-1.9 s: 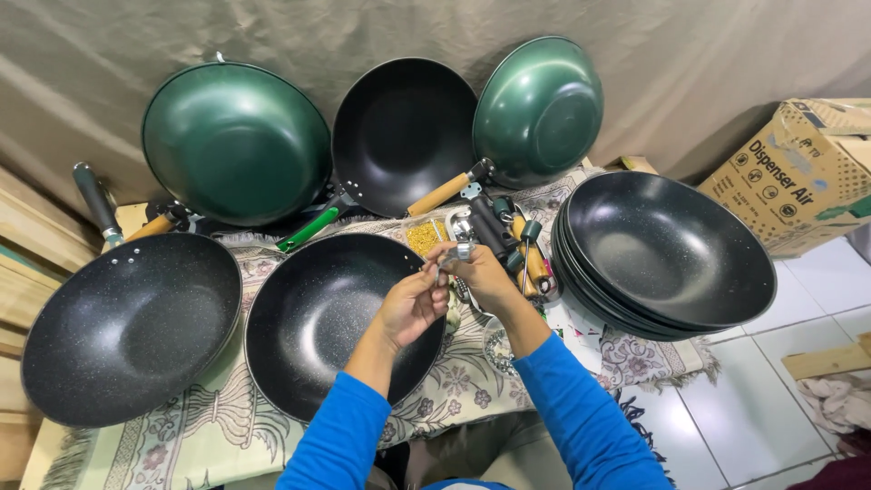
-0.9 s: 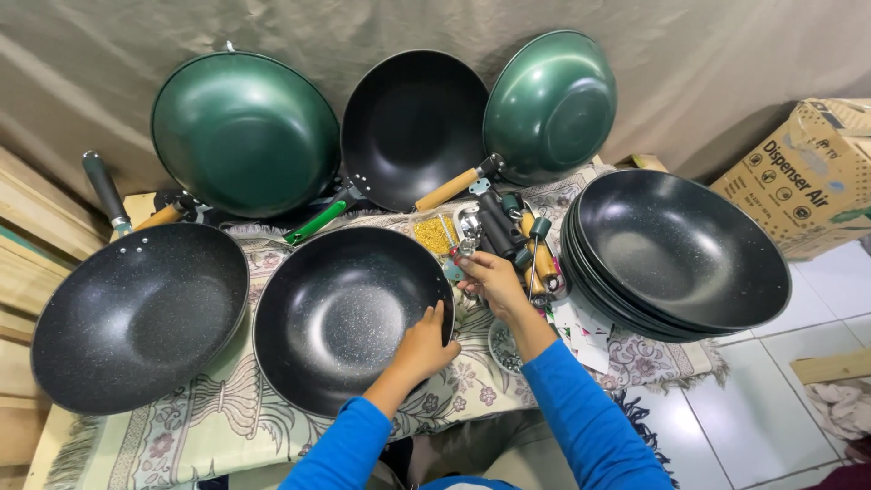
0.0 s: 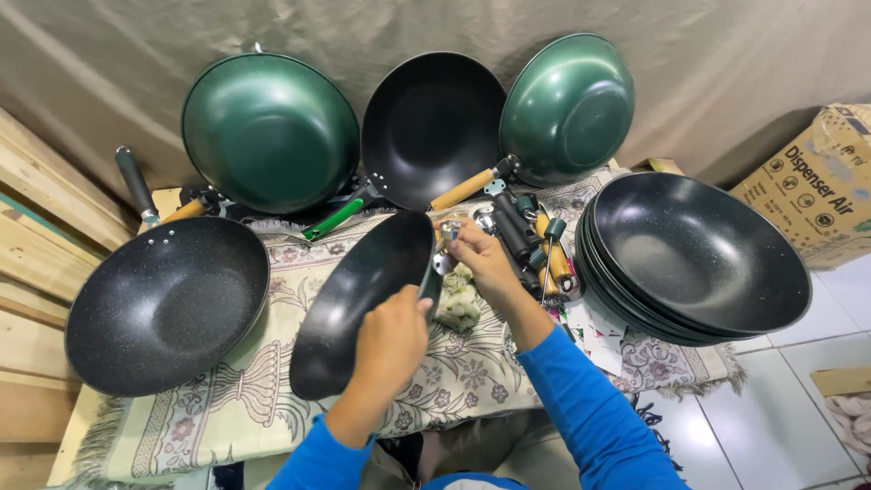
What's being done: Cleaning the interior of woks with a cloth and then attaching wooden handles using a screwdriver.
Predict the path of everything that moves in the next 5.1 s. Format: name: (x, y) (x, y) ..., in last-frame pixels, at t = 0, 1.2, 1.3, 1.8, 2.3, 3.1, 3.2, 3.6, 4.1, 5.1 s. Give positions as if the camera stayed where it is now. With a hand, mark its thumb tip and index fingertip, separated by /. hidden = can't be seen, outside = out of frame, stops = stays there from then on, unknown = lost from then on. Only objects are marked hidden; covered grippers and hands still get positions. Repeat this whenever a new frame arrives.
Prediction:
green wok with black interior, no handle: (365, 302) (349, 321) (347, 320) (346, 321) (343, 322) (349, 321) (351, 321) (355, 322) (356, 324) (351, 328)
metal handle bracket: (446, 248) (339, 253) (336, 254) (333, 258) (329, 261) (336, 261) (336, 262) (336, 269) (340, 274) (340, 279)
left hand: (424, 300)/(417, 299) (314, 266)/(317, 281) (311, 265)/(316, 279) (307, 261)/(319, 284) (308, 267)/(318, 294) (332, 272)/(319, 294) (333, 276)/(320, 299) (334, 286)/(316, 299) (335, 291)/(321, 296) (328, 303)/(329, 302)
right hand: (443, 241)/(438, 251) (334, 245)/(330, 232) (330, 245)/(327, 234) (328, 250)/(327, 238) (327, 254)/(327, 244) (343, 248)/(330, 242) (352, 247)/(336, 237) (363, 288)/(340, 245) (364, 292)/(344, 252) (367, 292)/(341, 232)

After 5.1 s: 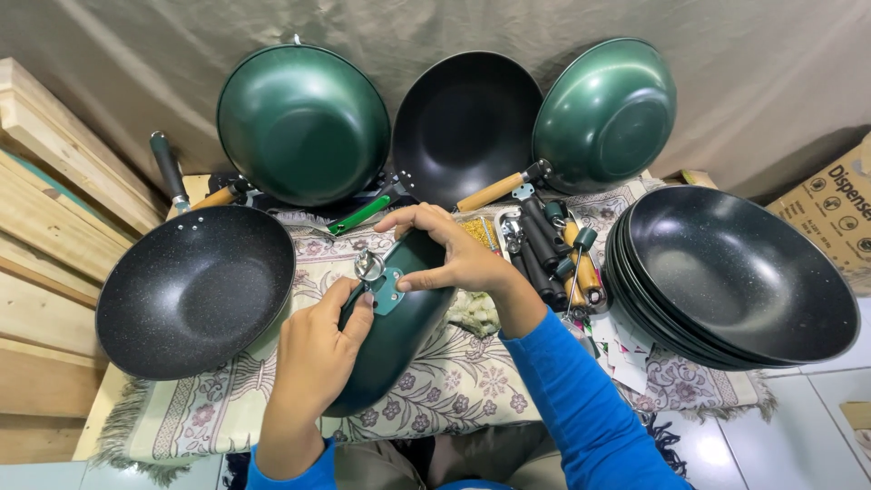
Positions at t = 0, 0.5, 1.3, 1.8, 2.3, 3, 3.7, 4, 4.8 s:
green wok with black interior, no handle: (385, 329) (380, 336) (376, 339) (370, 340) (367, 320) (368, 303) (370, 305) (370, 306) (366, 311)
metal handle bracket: (378, 279) (380, 295) (376, 302) (370, 303) (362, 276) (355, 254) (357, 260) (357, 263) (358, 269)
clear round tub of screws: hidden hidden hidden hidden hidden (551, 353) (530, 349) (501, 332) (494, 317)
left hand: (366, 303)/(365, 301) (377, 306)/(382, 300) (380, 312)/(372, 327) (373, 313)/(373, 321) (361, 282)/(360, 297) (355, 259)/(355, 278) (353, 266)/(355, 284) (352, 269)/(354, 287) (352, 275)/(356, 291)
right hand: (405, 295)/(383, 231) (406, 310)/(377, 239) (402, 316)/(369, 241) (395, 315)/(362, 242) (384, 290)/(373, 217) (548, 346)/(540, 342) (514, 355)/(510, 347) (492, 327)/(486, 326) (487, 282)/(485, 274)

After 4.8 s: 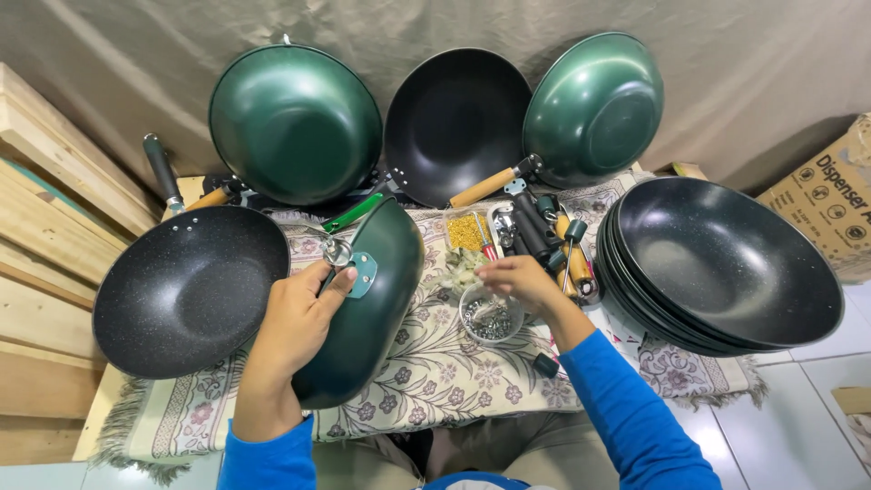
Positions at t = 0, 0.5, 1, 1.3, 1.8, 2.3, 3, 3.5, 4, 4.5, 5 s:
green wok with black interior, no handle: (359, 305) (367, 320) (372, 314) (372, 315) (374, 316) (376, 313) (367, 312) (365, 311) (361, 295) stops
metal handle bracket: (350, 264) (369, 282) (376, 291) (374, 291) (381, 288) (380, 285) (367, 261) (367, 247) (343, 237) stops
left hand: (344, 269)/(349, 286) (370, 289)/(363, 308) (373, 301)/(368, 311) (370, 301)/(364, 312) (379, 297)/(369, 312) (380, 295)/(372, 306) (367, 268)/(364, 294) (378, 268)/(377, 288) (357, 254)/(360, 260) (353, 250)/(355, 257) (351, 249)/(355, 258)
right hand: (481, 275)/(479, 268) (394, 200)/(391, 185) (381, 270)/(355, 288) (376, 281)/(350, 300) (384, 281)/(355, 302) (376, 267)/(345, 296) (382, 263)/(328, 260) (385, 255)/(327, 241) (444, 246)/(446, 235) (496, 308)/(496, 310) (492, 304)/(492, 308)

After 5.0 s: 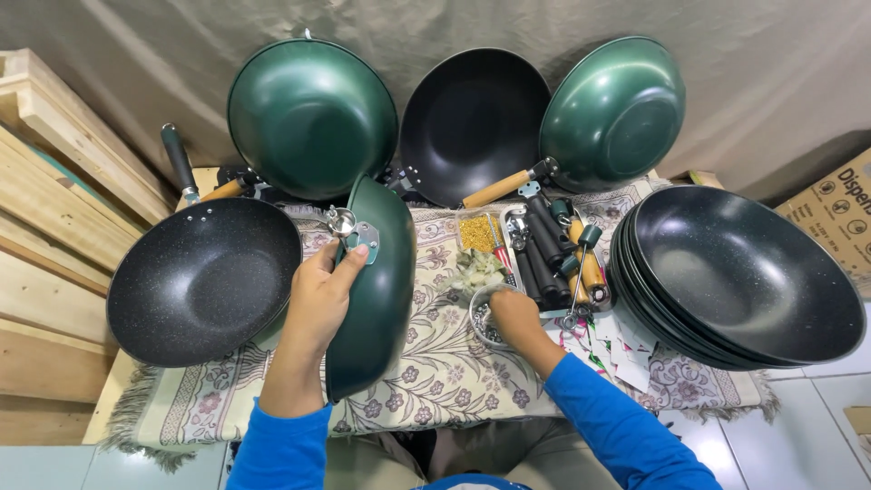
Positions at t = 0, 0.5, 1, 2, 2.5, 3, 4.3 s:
right hand: (501, 304)/(500, 308) (502, 305)/(502, 311) (496, 304)/(493, 307) (496, 305)/(492, 307) (455, 278)/(453, 269) (372, 247)/(363, 239) (395, 253)/(363, 239)

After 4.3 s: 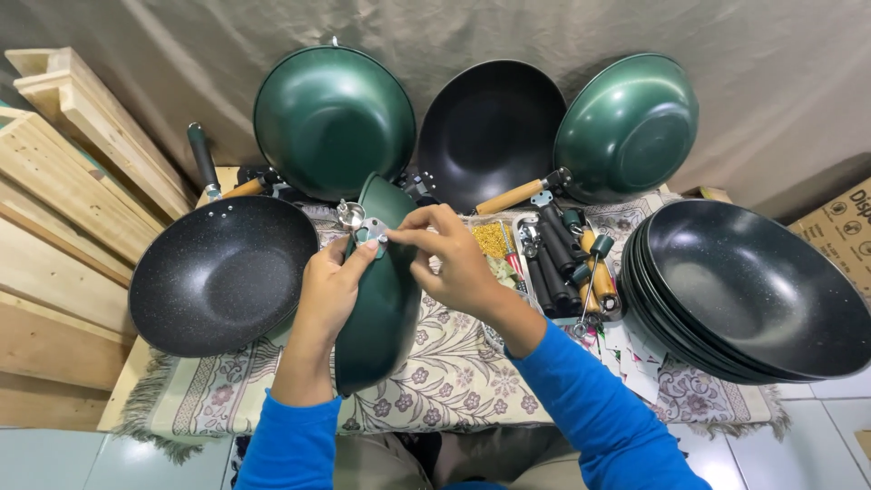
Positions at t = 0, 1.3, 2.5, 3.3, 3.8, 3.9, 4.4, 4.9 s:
left hand: (377, 244)/(377, 254) (380, 248)/(381, 258) (368, 228)/(371, 272) (372, 232)/(363, 281) (378, 233)/(367, 277) (377, 235)/(368, 276) (384, 235)/(377, 266) (375, 230)/(375, 265)
right hand: (416, 252)/(387, 236) (386, 242)/(384, 236) (387, 241)/(386, 234) (378, 228)/(374, 229) (382, 234)/(375, 228) (381, 234)/(376, 229) (378, 240)/(378, 233) (382, 244)/(380, 236)

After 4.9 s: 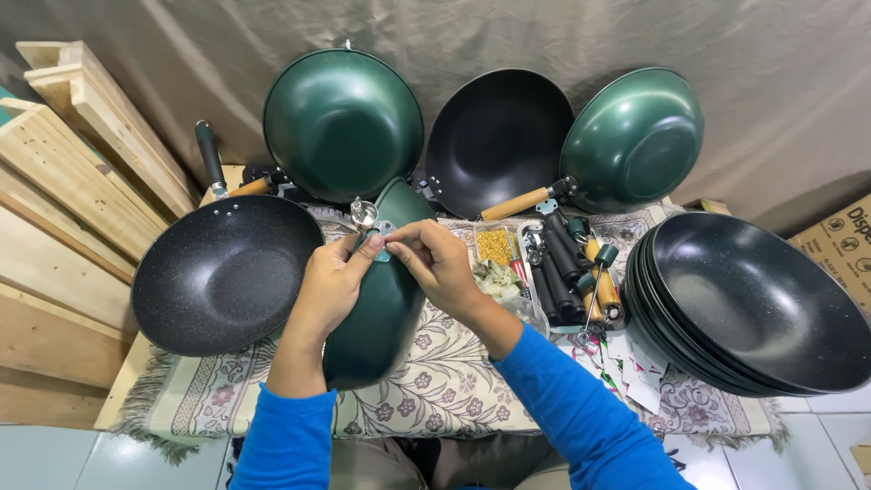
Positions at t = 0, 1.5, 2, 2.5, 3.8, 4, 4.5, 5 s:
green wok with black interior, no handle: (376, 286) (373, 289) (379, 298) (399, 304) (409, 305) (411, 306) (418, 314) (424, 316)
metal handle bracket: (373, 226) (364, 230) (363, 246) (390, 267) (398, 296) (401, 300) (421, 304) (432, 305)
left hand: (385, 233)/(383, 268) (374, 236)/(375, 273) (369, 250)/(358, 268) (388, 264)/(377, 283) (396, 287)/(399, 297) (400, 290)/(404, 301) (417, 294)/(414, 308) (421, 309)/(421, 306)
right hand: (391, 248)/(389, 240) (383, 249)/(383, 242) (389, 268)/(385, 257) (496, 305)/(493, 297) (509, 329)/(516, 326) (505, 311)/(514, 309) (407, 271)/(405, 261) (428, 279)/(424, 286)

